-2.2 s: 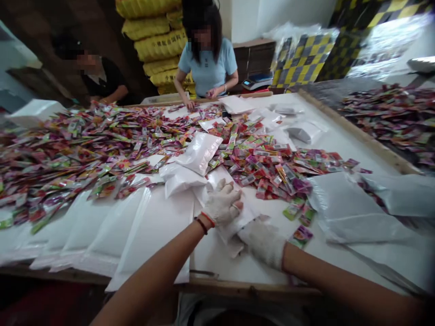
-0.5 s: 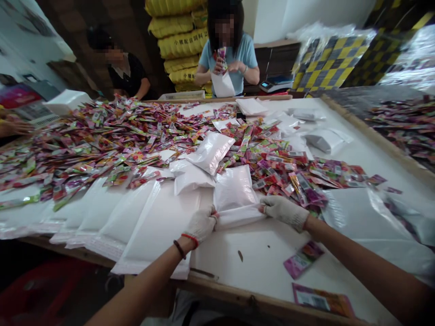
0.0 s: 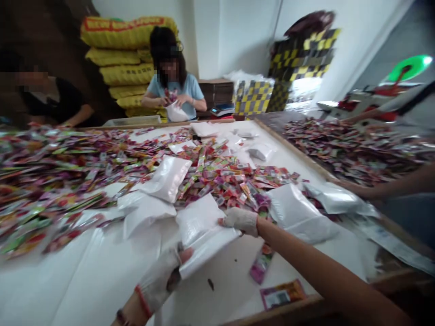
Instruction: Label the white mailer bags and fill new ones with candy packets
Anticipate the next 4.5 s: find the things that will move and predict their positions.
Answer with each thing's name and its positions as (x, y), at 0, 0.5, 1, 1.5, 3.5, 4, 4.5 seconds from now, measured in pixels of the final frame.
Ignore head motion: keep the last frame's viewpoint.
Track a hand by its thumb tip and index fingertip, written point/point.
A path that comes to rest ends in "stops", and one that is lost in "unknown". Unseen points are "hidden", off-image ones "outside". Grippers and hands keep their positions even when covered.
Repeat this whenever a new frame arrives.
white padded mailer bag: (205, 231) (290, 150) (286, 157) stops
bunch of candy packets: hidden hidden (212, 248) (228, 242) (235, 241) stops
left hand: (197, 246)/(187, 255) (242, 211)/(240, 198) (218, 285)/(216, 250) (214, 220)/(214, 217) (219, 240)/(220, 236) (216, 215)/(220, 209) (209, 200)/(212, 198)
right hand: (222, 218)/(230, 224) (279, 176)/(273, 175) (227, 251)/(219, 228) (227, 205)/(224, 207) (253, 248)/(250, 241) (252, 209)/(242, 201) (244, 202)/(243, 195)

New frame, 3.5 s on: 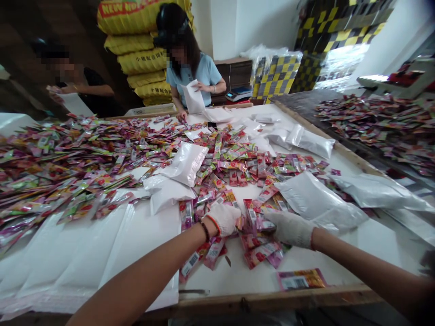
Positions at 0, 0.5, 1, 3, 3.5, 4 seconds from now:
bunch of candy packets: (250, 225) (250, 221) (250, 221) (252, 224) (247, 219) (236, 232)
left hand: (234, 223)/(236, 220) (232, 200)/(235, 195) (225, 185)/(228, 183) (226, 200)/(224, 197) (236, 210)/(233, 206) (220, 243)/(218, 229)
right hand: (269, 233)/(266, 226) (269, 196)/(258, 188) (261, 189)/(260, 182) (269, 203)/(264, 200) (261, 222)/(258, 214) (254, 226)/(250, 221)

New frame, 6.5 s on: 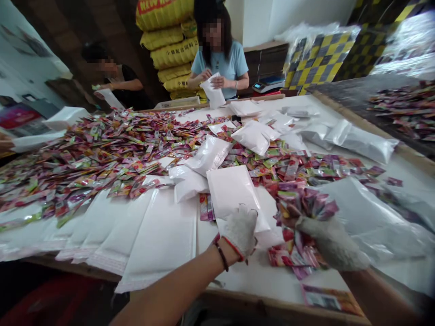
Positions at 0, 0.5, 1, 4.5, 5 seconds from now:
white padded mailer bag: (237, 199) (241, 185) (231, 190) (267, 202) (263, 203)
bunch of candy packets: (302, 208) (276, 214) (263, 210) hidden hidden
left hand: (250, 233)/(253, 218) (255, 205)/(255, 208) (258, 206)/(256, 208) (303, 218)/(300, 217) unknown
right hand: (281, 220)/(277, 204) (278, 228)/(273, 210) (262, 220)/(265, 215) unknown

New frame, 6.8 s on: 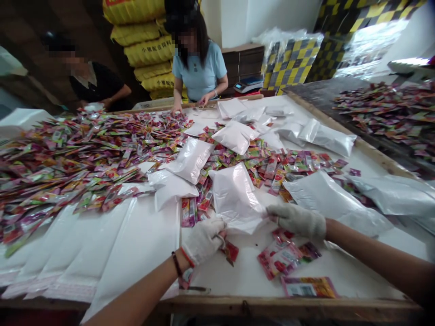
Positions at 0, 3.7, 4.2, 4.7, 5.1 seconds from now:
filled white mailer bag: hidden hidden hidden (172, 199) (165, 176)
left hand: (223, 232)/(223, 237) (212, 175)/(210, 166) (209, 175)/(203, 163) (226, 208)/(227, 207) (201, 179)/(197, 192)

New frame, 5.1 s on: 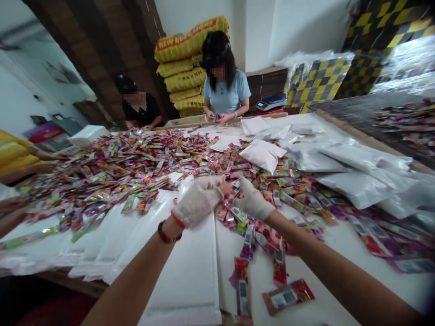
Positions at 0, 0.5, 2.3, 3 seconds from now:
filled white mailer bag: (198, 188) (270, 139) hidden hidden
handful of candy packets: hidden hidden (261, 225) (288, 226)
left hand: (239, 196)/(234, 208) (214, 243)/(217, 246) unknown
right hand: (232, 200)/(236, 174) (255, 164)/(252, 161) (270, 212)/(266, 209) unknown

